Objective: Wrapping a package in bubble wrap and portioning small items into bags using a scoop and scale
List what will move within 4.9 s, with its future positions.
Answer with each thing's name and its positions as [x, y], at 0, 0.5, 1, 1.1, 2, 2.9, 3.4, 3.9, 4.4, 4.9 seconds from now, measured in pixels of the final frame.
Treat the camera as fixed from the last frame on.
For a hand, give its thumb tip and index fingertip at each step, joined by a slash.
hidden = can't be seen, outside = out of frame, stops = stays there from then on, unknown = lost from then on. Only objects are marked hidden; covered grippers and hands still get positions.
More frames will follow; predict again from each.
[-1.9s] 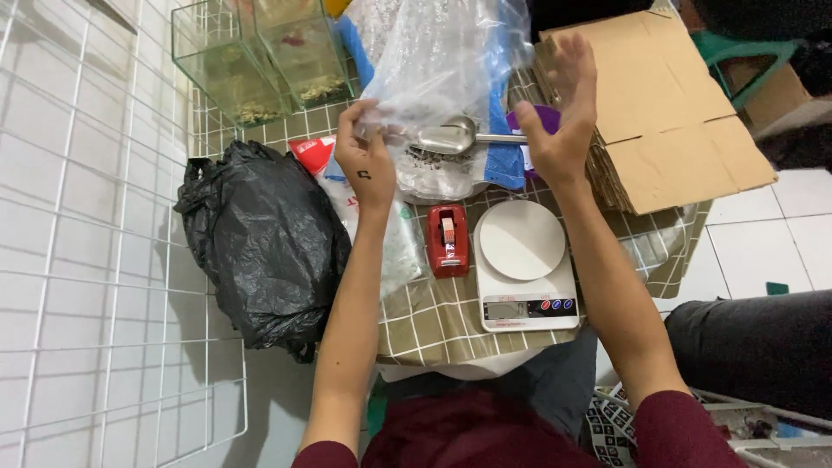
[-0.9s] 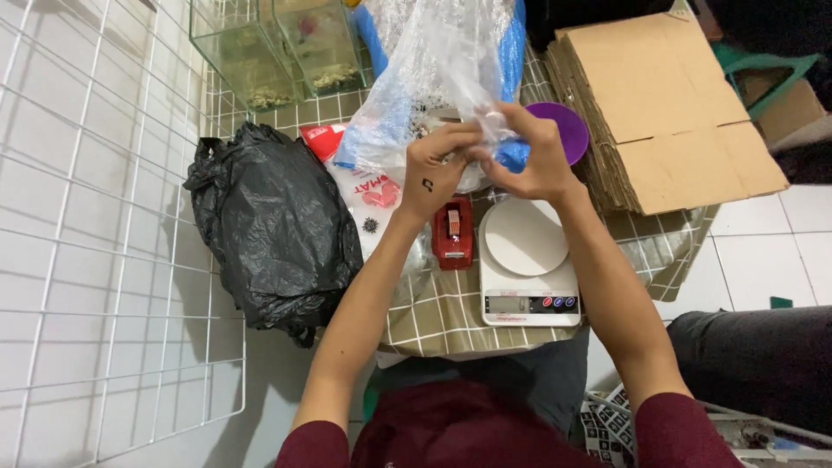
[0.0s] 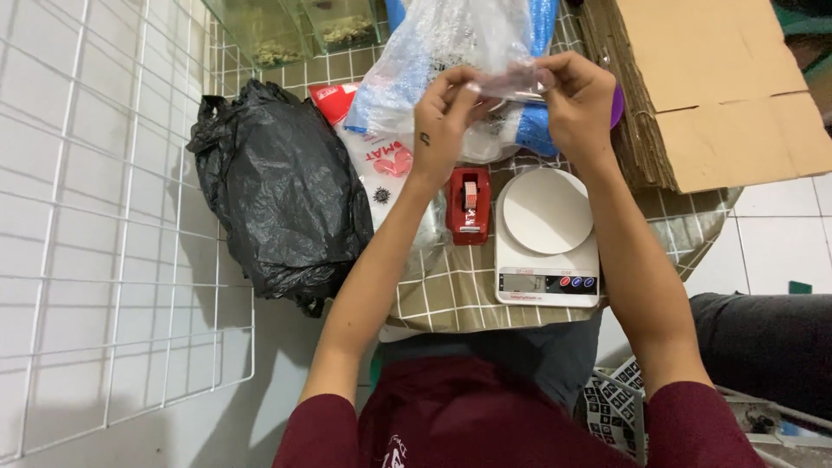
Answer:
small clear plastic bag: [501, 62] [497, 65] [509, 72] [506, 70] [506, 105] [500, 81] [503, 73] [503, 107] [507, 97] [499, 90]
left hand: [480, 91]/[485, 82] [468, 80]/[469, 59] [492, 97]/[501, 80] [487, 93]/[497, 82] [485, 122]/[481, 97] [474, 93]/[468, 75] [486, 89]/[481, 76] [472, 105]/[475, 81] [499, 129]/[483, 78] [484, 98]/[460, 71]
right hand: [532, 68]/[530, 68] [509, 94]/[524, 47] [524, 73]/[529, 64] [524, 80]/[528, 70] [526, 121]/[518, 112] [540, 83]/[531, 67] [520, 74]/[532, 63] [535, 107]/[556, 89] [523, 123]/[544, 84] [514, 79]/[527, 68]

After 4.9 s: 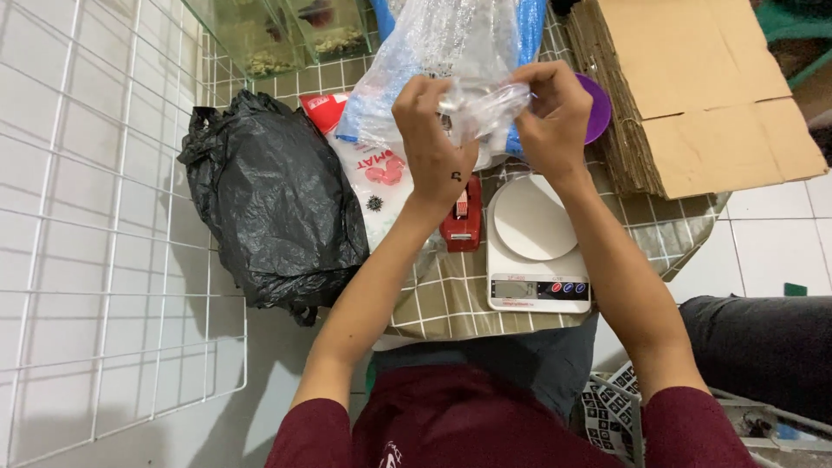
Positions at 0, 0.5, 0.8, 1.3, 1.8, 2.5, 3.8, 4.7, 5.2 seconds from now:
small clear plastic bag: [486, 101] [484, 88] [481, 82] [484, 84] [478, 87] [465, 95] [478, 109] [471, 84] [478, 94]
left hand: [472, 109]/[447, 84] [455, 101]/[459, 90] [439, 96]/[450, 70] [447, 86]/[434, 104] [438, 111]/[440, 73] [422, 91]/[426, 93] [458, 112]/[461, 91] [473, 97]/[457, 69] [447, 112]/[450, 65]
right hand: [501, 90]/[513, 80] [515, 92]/[522, 80] [518, 94]/[522, 79] [529, 91]/[531, 94] [513, 89]/[516, 75] [467, 129]/[511, 96] [529, 68]/[552, 45] [494, 94]/[494, 84] [513, 90]/[511, 81]

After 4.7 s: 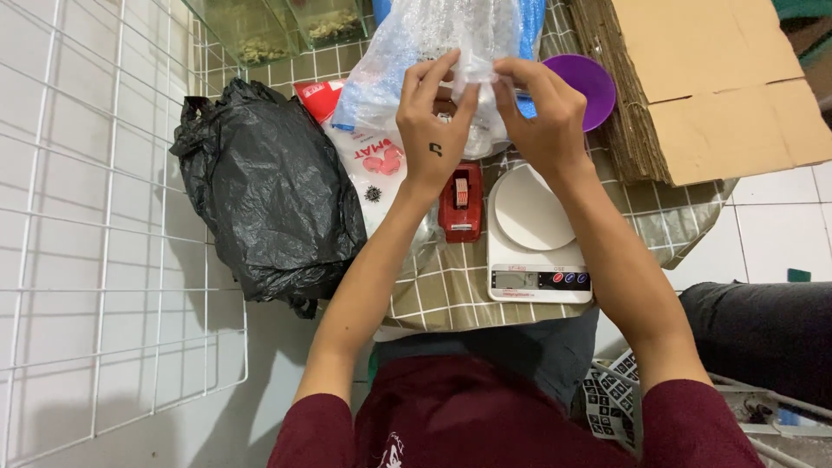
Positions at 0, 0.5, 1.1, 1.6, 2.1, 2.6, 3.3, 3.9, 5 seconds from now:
small clear plastic bag: [473, 68] [481, 79] [483, 80] [487, 87] [495, 89] [494, 71] [327, 61] [328, 63] [345, 58]
left hand: [475, 81]/[459, 52] [448, 98]/[451, 48] [438, 63]/[444, 65] [465, 74]/[455, 72] [453, 67]/[455, 78] [491, 101]/[516, 86] [293, 47]/[309, 16] [277, 55]/[317, 19] [296, 49]/[334, 21]
right hand: [498, 78]/[498, 68] [518, 74]/[516, 64] [510, 74]/[535, 50] [487, 104]/[490, 89] [482, 124]/[488, 59] [485, 93]/[504, 29] [504, 99]/[507, 82] [515, 126]/[522, 148] [503, 110]/[507, 122]

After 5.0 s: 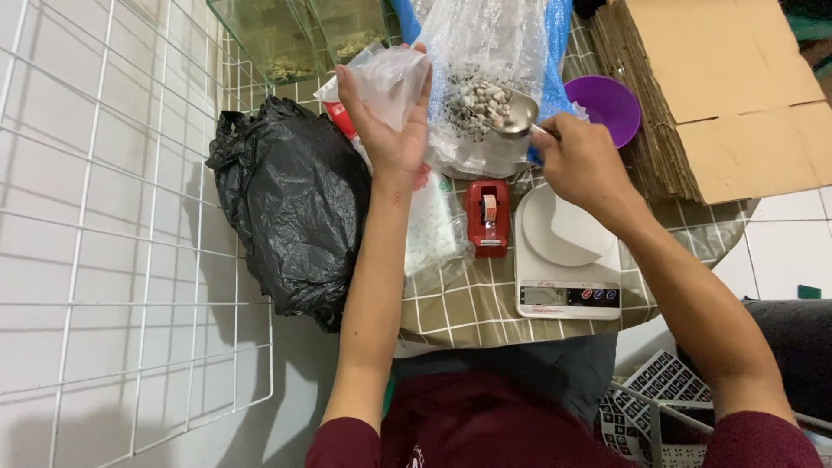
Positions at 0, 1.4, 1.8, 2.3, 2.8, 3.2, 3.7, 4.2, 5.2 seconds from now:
small clear plastic bag: [385, 83] [441, 107] [429, 94] [406, 88] [408, 88] [407, 86] [426, 87] [449, 107] [402, 91]
metal scoop: [512, 114] [470, 101] [525, 86] [528, 119] [497, 99] [499, 106] [551, 112] [483, 113] [501, 120]
left hand: [343, 76]/[373, 48] [401, 78]/[464, 67] [396, 79]/[435, 56] [371, 81]/[398, 62] [371, 82]/[405, 59] [371, 81]/[398, 63] [386, 78]/[413, 63] [413, 80]/[471, 62] [370, 82]/[405, 56]
right hand: [535, 134]/[538, 145] [497, 112]/[525, 141] [547, 107]/[557, 96] [546, 140]/[558, 159] [503, 131]/[519, 116] [523, 126]/[532, 131] [590, 135]/[586, 138] [513, 129]/[527, 144] [528, 129]/[530, 126]

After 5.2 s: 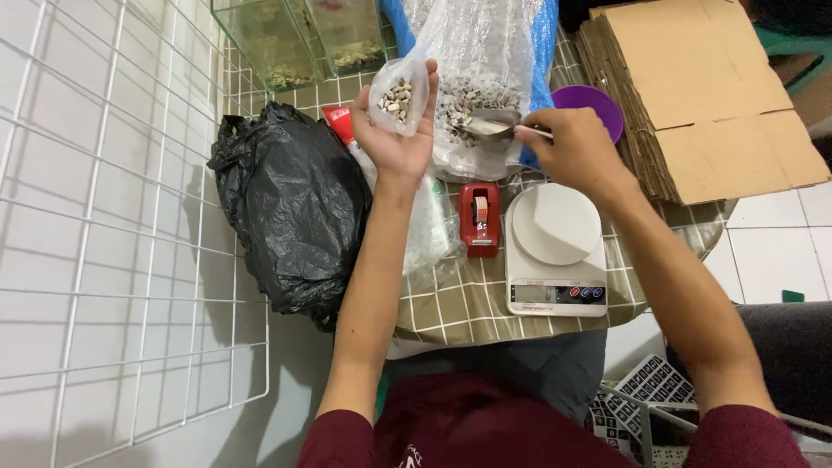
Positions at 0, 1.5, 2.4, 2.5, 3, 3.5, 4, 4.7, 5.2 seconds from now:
small clear plastic bag: [399, 96] [417, 100] [392, 86] [392, 87] [417, 84] [557, 123] [600, 182] [576, 204] [576, 204]
metal scoop: [494, 125] [458, 110] [515, 127] [501, 119] [500, 104] [533, 113] [585, 127] stops
left hand: [369, 87]/[402, 63] [382, 90]/[414, 68] [345, 90]/[390, 56] [346, 91]/[387, 62] [371, 81]/[416, 59] [494, 98]/[592, 127] [570, 210]/[565, 181] [549, 195]/[549, 170] [567, 203]/[563, 151]
right hand: [519, 132]/[522, 130] [492, 134]/[492, 113] [540, 138]/[546, 123] [524, 130]/[528, 122] [507, 128]/[541, 87] [576, 124]/[576, 97] [627, 180]/[630, 168] [587, 283]/[627, 216] [577, 287]/[617, 225]

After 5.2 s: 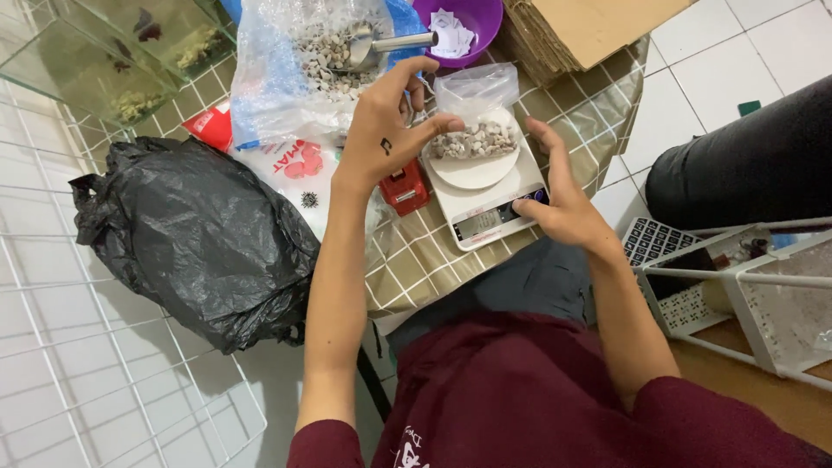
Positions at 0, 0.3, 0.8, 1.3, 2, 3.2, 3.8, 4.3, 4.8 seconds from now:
small clear plastic bag: [474, 120] [476, 120] [471, 111] [403, 69] [382, 64] [390, 60] [413, 64] [466, 99] [464, 96]
white digital kitchen scale: [484, 179] [484, 179] [484, 179] [484, 179] [483, 174] [480, 145] stops
left hand: [463, 124]/[437, 67] [466, 117]/[443, 76] [455, 93]/[451, 87] [379, 63]/[375, 55] [356, 57]/[353, 56] [369, 53]/[361, 50] [390, 66]/[382, 62] [472, 94]/[449, 72] [314, 48]/[335, 85]
right hand: [515, 204]/[530, 123] [513, 202]/[529, 123] [516, 203]/[525, 133] [520, 200]/[524, 122] [511, 205]/[533, 121] [456, 229]/[529, 131] [473, 220]/[541, 131] [530, 166]/[541, 131] [542, 159]/[534, 140]

